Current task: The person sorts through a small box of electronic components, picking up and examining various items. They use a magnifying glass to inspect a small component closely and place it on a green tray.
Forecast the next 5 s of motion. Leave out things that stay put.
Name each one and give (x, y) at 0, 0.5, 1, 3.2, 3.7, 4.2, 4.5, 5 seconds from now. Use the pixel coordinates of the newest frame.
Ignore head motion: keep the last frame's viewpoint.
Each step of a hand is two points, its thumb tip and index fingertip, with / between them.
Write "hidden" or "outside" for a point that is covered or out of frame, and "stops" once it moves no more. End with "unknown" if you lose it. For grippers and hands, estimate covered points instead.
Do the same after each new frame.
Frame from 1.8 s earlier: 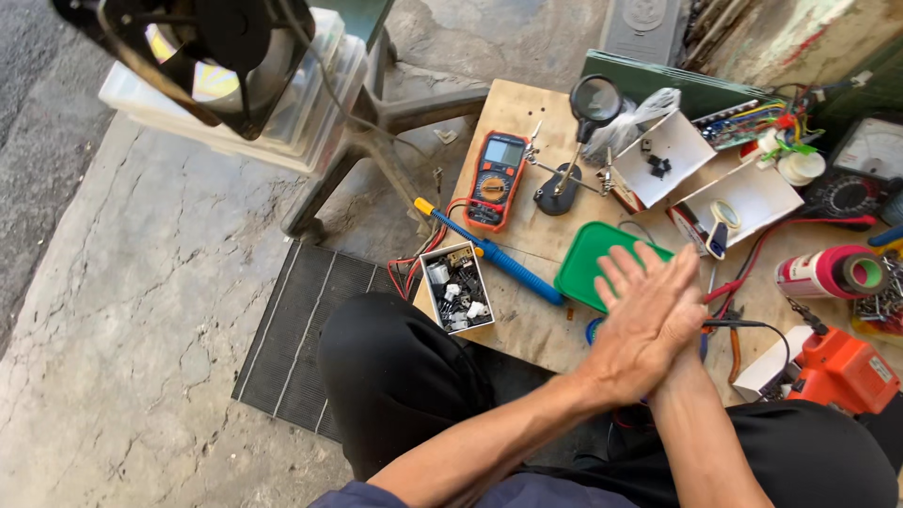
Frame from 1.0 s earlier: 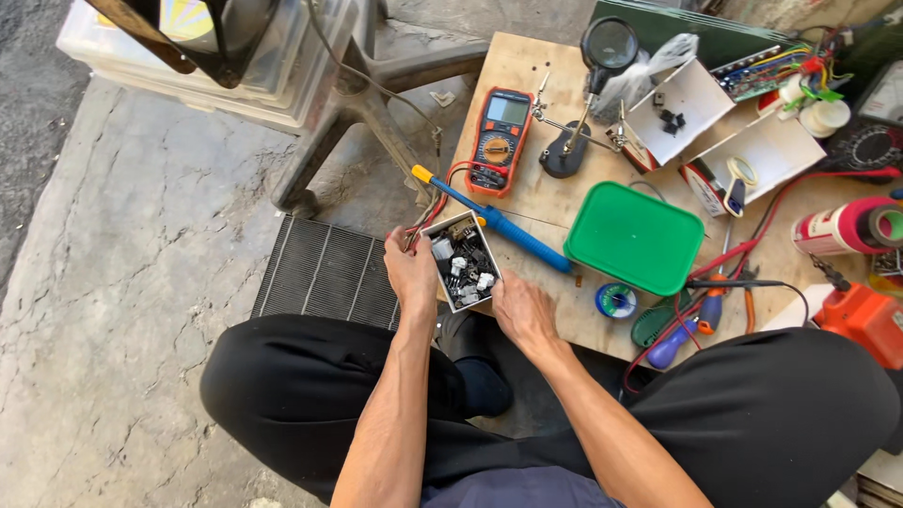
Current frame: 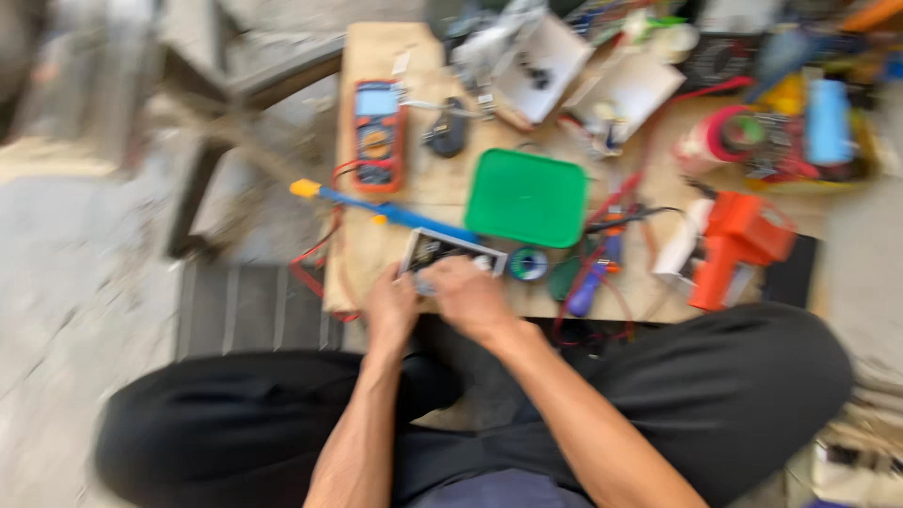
white plastic switch: (357, 272) (392, 274) (425, 276) (539, 171) stops
black power transistor: hidden hidden hidden hidden hidden (448, 234) (471, 200) (471, 200)
left hand: (406, 276)/(406, 262) (393, 280)/(395, 265) (391, 281)/(390, 265) (408, 280)/(404, 268) (421, 282)/(403, 273) (447, 239)/(438, 234) (437, 201)/(441, 195) (419, 270)/(417, 251)

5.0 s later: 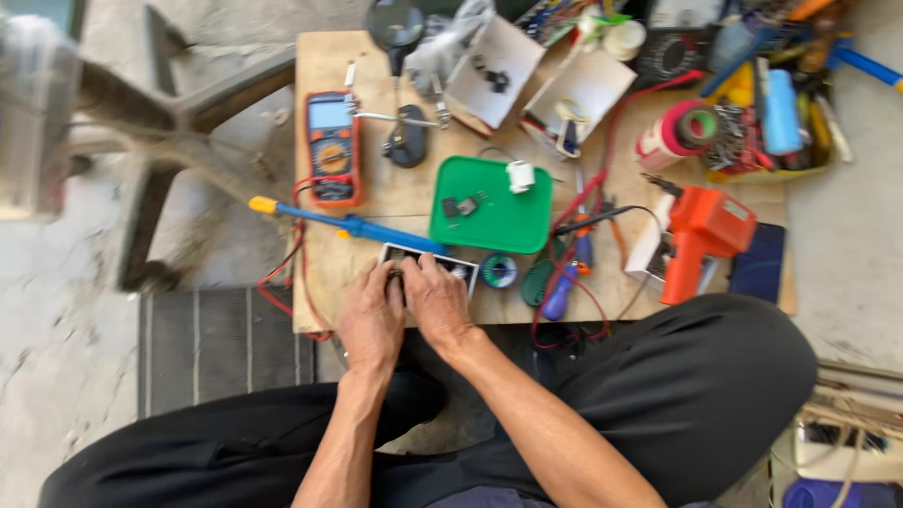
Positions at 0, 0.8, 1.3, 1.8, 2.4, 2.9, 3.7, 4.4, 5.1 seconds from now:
small white box of electronic components: (429, 272) (429, 272) (423, 287) (407, 294) (409, 301) (383, 308) (388, 308) (397, 311) (399, 309)
left hand: (395, 284)/(392, 264) (404, 285)/(392, 261) (363, 276)/(360, 257) (413, 303)/(370, 308) (420, 326)/(391, 335) (409, 338)/(394, 325) (409, 353)/(373, 334) stops
right hand: (405, 277)/(408, 277) (430, 293)/(426, 267) (433, 286)/(427, 262) (431, 289)/(428, 262) (455, 284)/(456, 278) (435, 313)/(443, 311) (394, 302)/(393, 302) (403, 324)/(390, 308) (395, 295)/(378, 287)

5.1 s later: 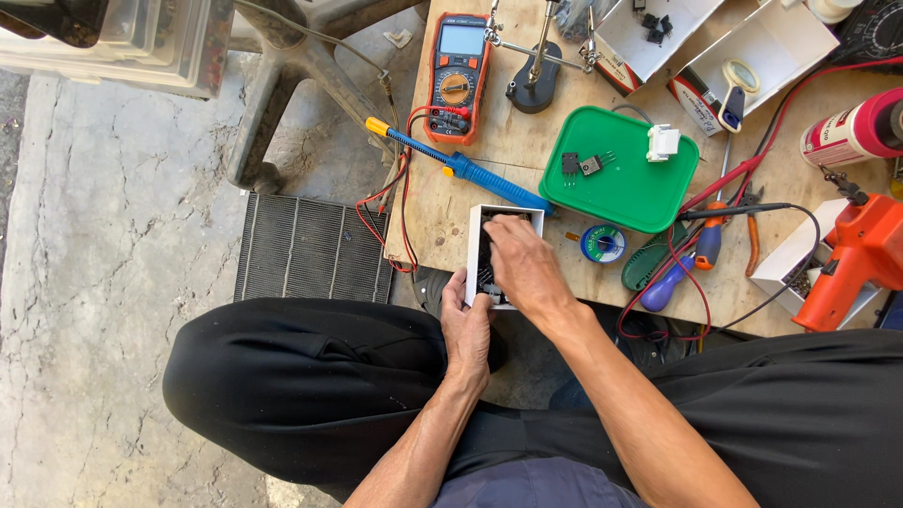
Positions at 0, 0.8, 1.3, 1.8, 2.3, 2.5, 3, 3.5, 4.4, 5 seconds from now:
small white box of electronic components: (505, 255) (501, 268) (502, 259) (491, 259) (491, 256) (489, 253) (484, 250) (546, 180) (598, 171) (598, 171)
black power transistor: (591, 165) (591, 165) (591, 165) (591, 165) (588, 166) (598, 161) (609, 172) (621, 183) hidden hidden
left hand: (490, 301)/(465, 269) (463, 287)/(443, 260) (463, 280)/(451, 254) (453, 280)/(449, 254) (451, 284)/(452, 254) (457, 285)/(453, 254) (453, 286)/(440, 252) (507, 215)/(497, 181) (512, 194)/(505, 167) (626, 52)/(600, 23)
right hand: (499, 242)/(483, 229) (493, 274)/(487, 268) (482, 292)/(471, 284) (491, 282)/(483, 270) (599, 176)/(599, 148) (595, 178)/(613, 168) (591, 182)/(595, 159) (743, 245)/(740, 231) outside outside

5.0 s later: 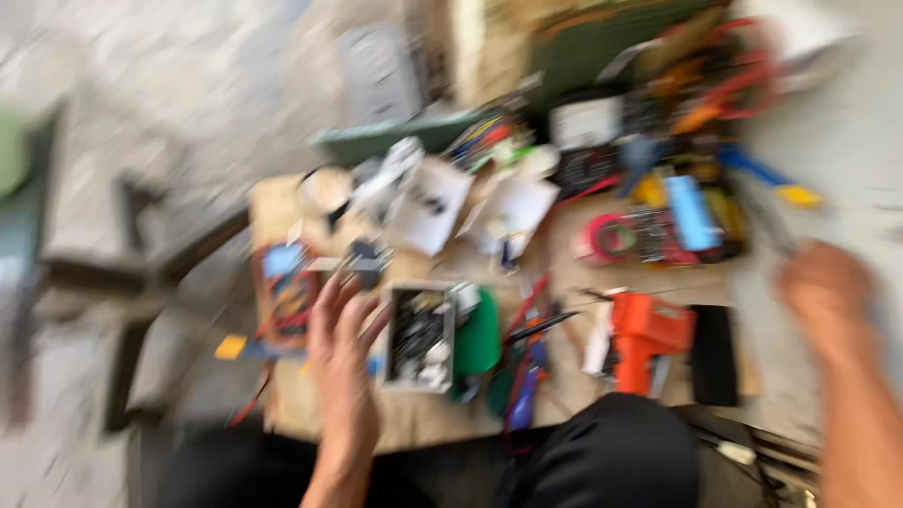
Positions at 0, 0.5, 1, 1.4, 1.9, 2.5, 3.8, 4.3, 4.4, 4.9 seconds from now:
metal tweezers: hidden (538, 470) (429, 415) (410, 313) (401, 304) (403, 305) (409, 313) (401, 310) stops
left hand: (354, 303)/(341, 273) (497, 419)/(524, 404) (351, 378)/(420, 341) (338, 400)/(380, 377) (328, 396)/(372, 373) (325, 396)/(369, 374) (336, 372)/(368, 349) stops
right hand: (792, 269)/(800, 282) (610, 500)/(609, 506) (392, 417)/(390, 395) (397, 322)/(395, 313) (392, 308)/(391, 303) (390, 312)/(389, 306) (394, 317)/(393, 310) (391, 313)/(388, 309) stops

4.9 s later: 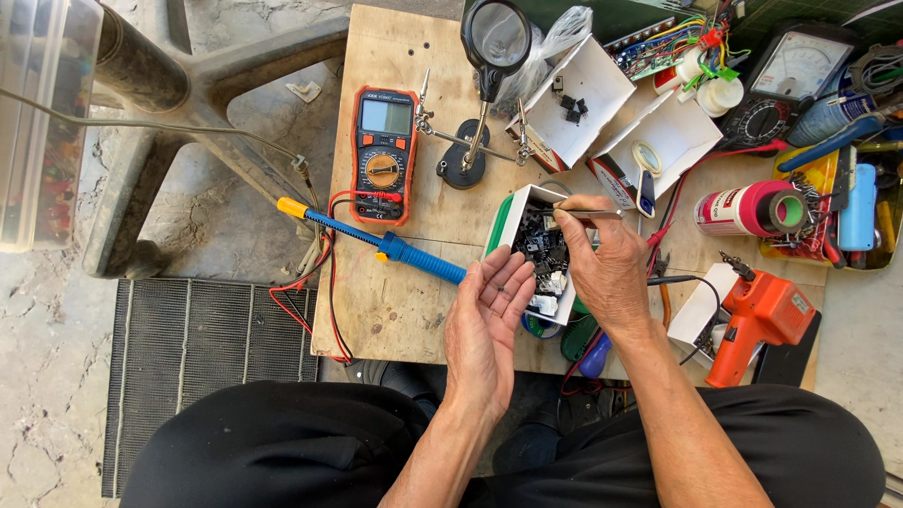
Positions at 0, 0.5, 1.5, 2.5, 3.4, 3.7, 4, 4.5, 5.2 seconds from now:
metal tweezers: (578, 212) (602, 217) (606, 237) (587, 218) (583, 219) (579, 222) (581, 219) (626, 241) (576, 213)
bunch of tiny black components: hidden hidden (519, 264) hidden (496, 287) (495, 287) (494, 287) (502, 286) (501, 281)
left hand: (475, 267)/(506, 250) (478, 267)/(506, 250) (513, 268)/(514, 249) (492, 266)/(498, 248) (480, 264)/(503, 250) stops
right hand: (561, 209)/(561, 206) (582, 213)/(585, 210) (595, 237)/(593, 231) (567, 215)/(569, 207) (565, 216)/(565, 211) (556, 220)/(557, 213) (566, 217)/(565, 211) (597, 243)/(598, 232) (560, 214)/(562, 209)

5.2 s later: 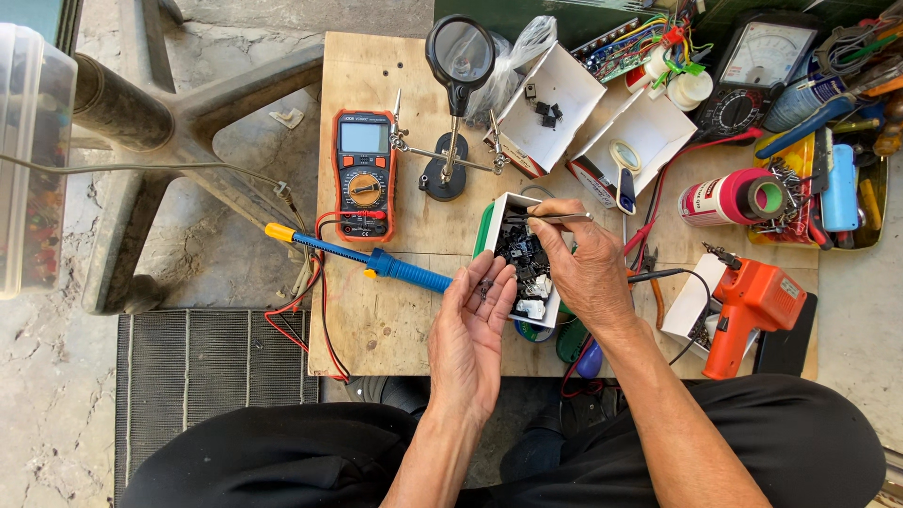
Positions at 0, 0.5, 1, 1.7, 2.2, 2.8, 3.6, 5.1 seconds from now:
small white box of electronic components: (523, 258) (523, 258) (523, 258) (523, 258) (525, 259) (428, 375) (408, 344) (408, 344)
metal tweezers: (550, 216) (581, 216) (644, 286) (690, 384) (563, 290) (450, 371) (594, 246) (590, 273)
bunch of tiny black components: (484, 288) (485, 287) (500, 296) hidden hidden hidden hidden hidden
left hand: (462, 272)/(486, 256) (463, 273)/(487, 254) (477, 278)/(508, 260) (546, 336)/(539, 301) (423, 333)/(419, 304) (368, 349)/(376, 323) (484, 279)/(504, 273) (532, 283)/(524, 266)
right hand: (535, 217)/(536, 213) (564, 216)/(567, 213) (633, 287)/(635, 277) (671, 384)/(673, 372) (549, 298)/(551, 282) (475, 390)/(470, 377) (590, 273)/(603, 242) outside

